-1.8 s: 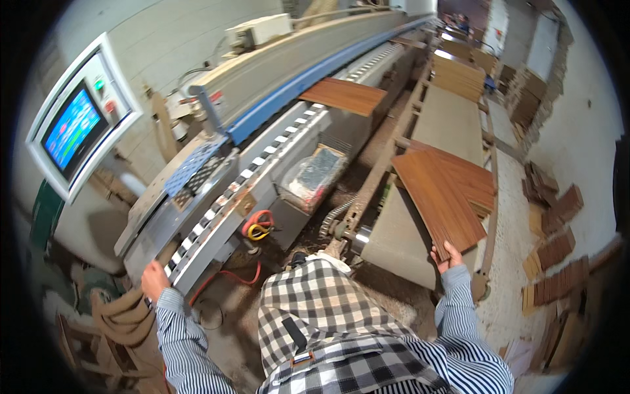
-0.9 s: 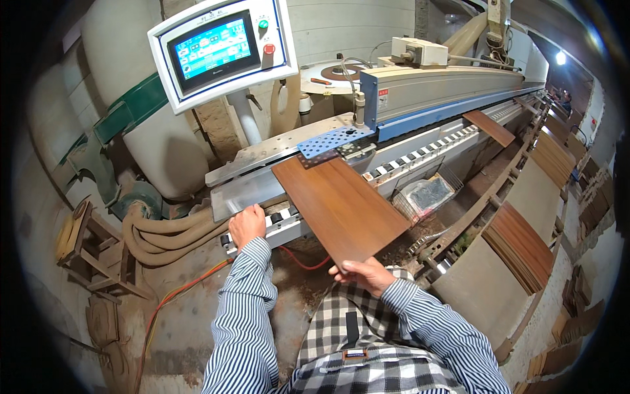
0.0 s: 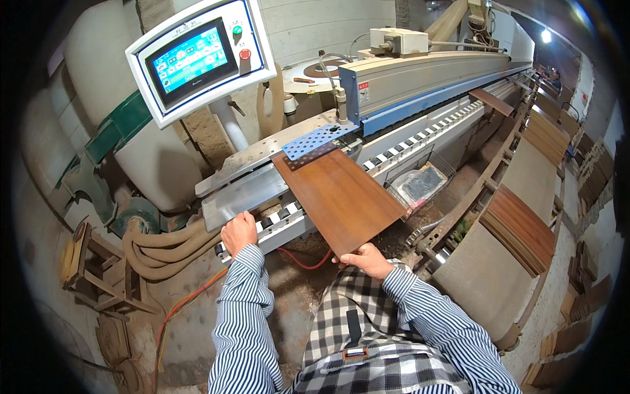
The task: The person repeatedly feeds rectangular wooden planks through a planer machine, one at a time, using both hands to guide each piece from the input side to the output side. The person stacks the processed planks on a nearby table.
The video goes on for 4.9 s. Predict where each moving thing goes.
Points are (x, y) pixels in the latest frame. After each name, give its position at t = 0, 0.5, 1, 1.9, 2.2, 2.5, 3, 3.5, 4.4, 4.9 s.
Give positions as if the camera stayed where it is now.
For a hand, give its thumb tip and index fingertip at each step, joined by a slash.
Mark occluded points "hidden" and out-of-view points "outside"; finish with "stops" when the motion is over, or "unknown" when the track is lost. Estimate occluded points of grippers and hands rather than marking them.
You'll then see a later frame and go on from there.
brown wooden plank: (340, 200) (381, 177) (478, 123) stops
brown wooden plank: (523, 226) (523, 226) (523, 226) (514, 231) (512, 237) (476, 221) (345, 210) (318, 208) (382, 180) (502, 121)
left hand: (245, 212)/(244, 222) (245, 213)/(243, 222) (237, 211)/(232, 221) (235, 211)/(229, 218) (237, 212)/(233, 219) (242, 212)/(240, 222) (247, 211)/(245, 221) (246, 212)/(244, 222) (246, 212)/(245, 221) (233, 215)/(228, 225)
right hand: (343, 256)/(336, 254) (383, 226)/(378, 236) (479, 239)/(477, 236) (523, 283)/(525, 283) (509, 279)/(506, 276) (490, 281)/(490, 270) (371, 262)/(363, 254) (323, 271)/(316, 265) (380, 233)/(377, 243) (489, 212)/(487, 209)

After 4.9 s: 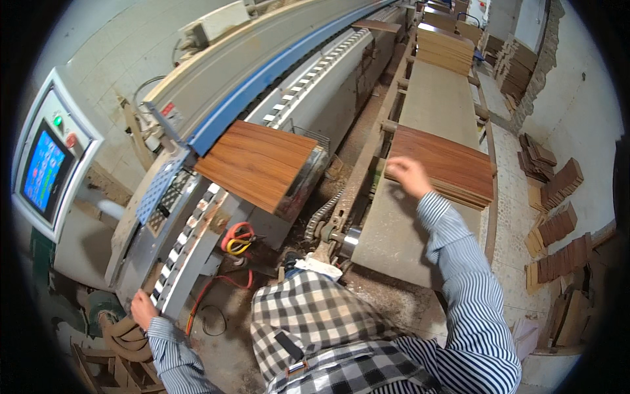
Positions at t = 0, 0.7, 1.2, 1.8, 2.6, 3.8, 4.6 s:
brown wooden plank: (443, 162) (427, 163) (424, 168) (409, 200) (418, 225) (147, 300) (202, 223)
stack of brown wooden planks: (441, 168) (425, 167) (422, 171) (407, 205) (421, 225) stops
left hand: (139, 289)/(143, 297) (130, 298)/(133, 312) (130, 297)/(134, 309) (138, 286)/(143, 295) (142, 282)/(146, 289) stops
right hand: (391, 169)/(389, 165) (440, 139)/(453, 147) (440, 142)/(456, 152) (438, 174)/(447, 172) (456, 269)/(442, 266) (218, 320)/(210, 312) (260, 249)/(264, 264)

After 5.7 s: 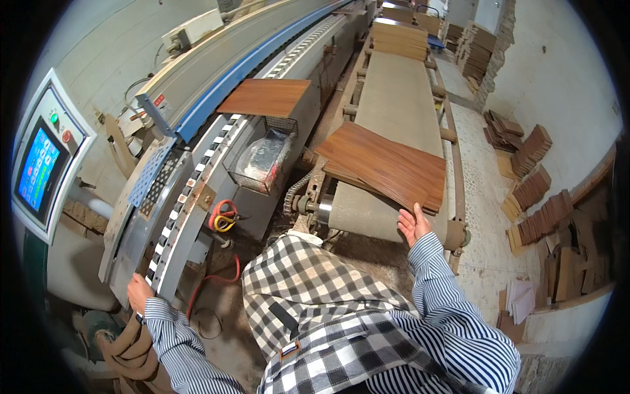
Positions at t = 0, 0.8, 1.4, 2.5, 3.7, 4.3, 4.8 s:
brown wooden plank: (382, 165) (299, 178) (159, 243) (199, 195) (311, 28) stops
brown wooden plank: hidden (344, 192) (344, 192) (344, 192) (374, 171) (346, 177) (160, 240)
right hand: (417, 205)/(412, 209) (366, 228)/(358, 210) (214, 275)/(206, 274) (233, 233)/(234, 238) (422, 210)/(419, 214) (395, 218)/(388, 212) (259, 242)/(251, 240)

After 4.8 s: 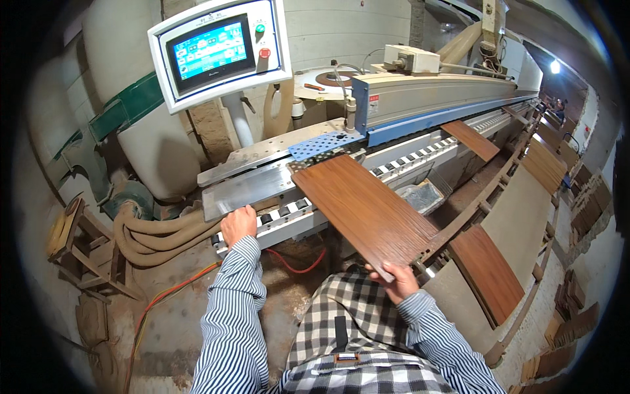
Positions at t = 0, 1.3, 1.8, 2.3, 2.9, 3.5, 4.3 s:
brown wooden plank: (364, 212) (343, 198) (384, 185) (465, 153) stops
brown wooden plank: (487, 271) (487, 271) (487, 271) (487, 271) (485, 268) (465, 241) (324, 209)
right hand: (387, 264)/(377, 258) (338, 245)/(335, 261) (388, 217)/(381, 235) (483, 303)/(493, 302) (483, 313)/(476, 313) (466, 305)/(463, 297) (321, 263)/(318, 276)

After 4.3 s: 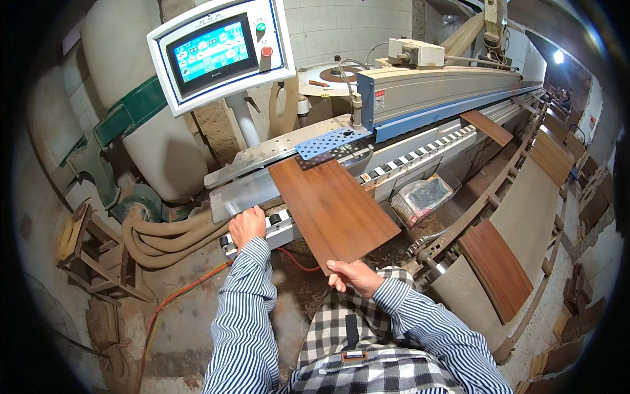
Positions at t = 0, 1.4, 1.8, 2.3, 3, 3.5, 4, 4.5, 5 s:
brown wooden plank: (333, 210) (405, 181) (493, 127) stops
brown wooden plank: (497, 268) (497, 268) (497, 268) (496, 265) (483, 256) (425, 219) (337, 209) (337, 204) (372, 193)
right hand: (331, 262)/(328, 276) (399, 213)/(393, 232) (468, 280)/(474, 273) (496, 322)/(504, 321) (479, 297)/(472, 296) (456, 284)/(446, 288) (336, 262)/(330, 278) (329, 256)/(330, 277) (361, 238)/(358, 258)

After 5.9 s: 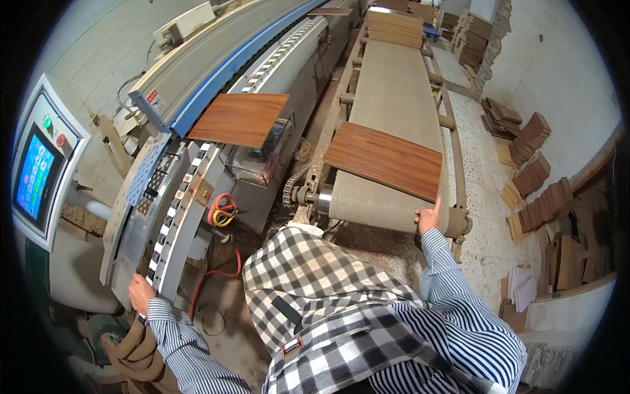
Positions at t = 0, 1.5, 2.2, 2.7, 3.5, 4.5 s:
brown wooden plank: (384, 160) (363, 164) (186, 219) (182, 222) (223, 161) (259, 90)
right hand: (420, 210)/(436, 197) (392, 205)/(387, 201) (226, 250)/(225, 254) (204, 261)/(211, 269) (235, 186)/(244, 203) (415, 211)/(414, 209)

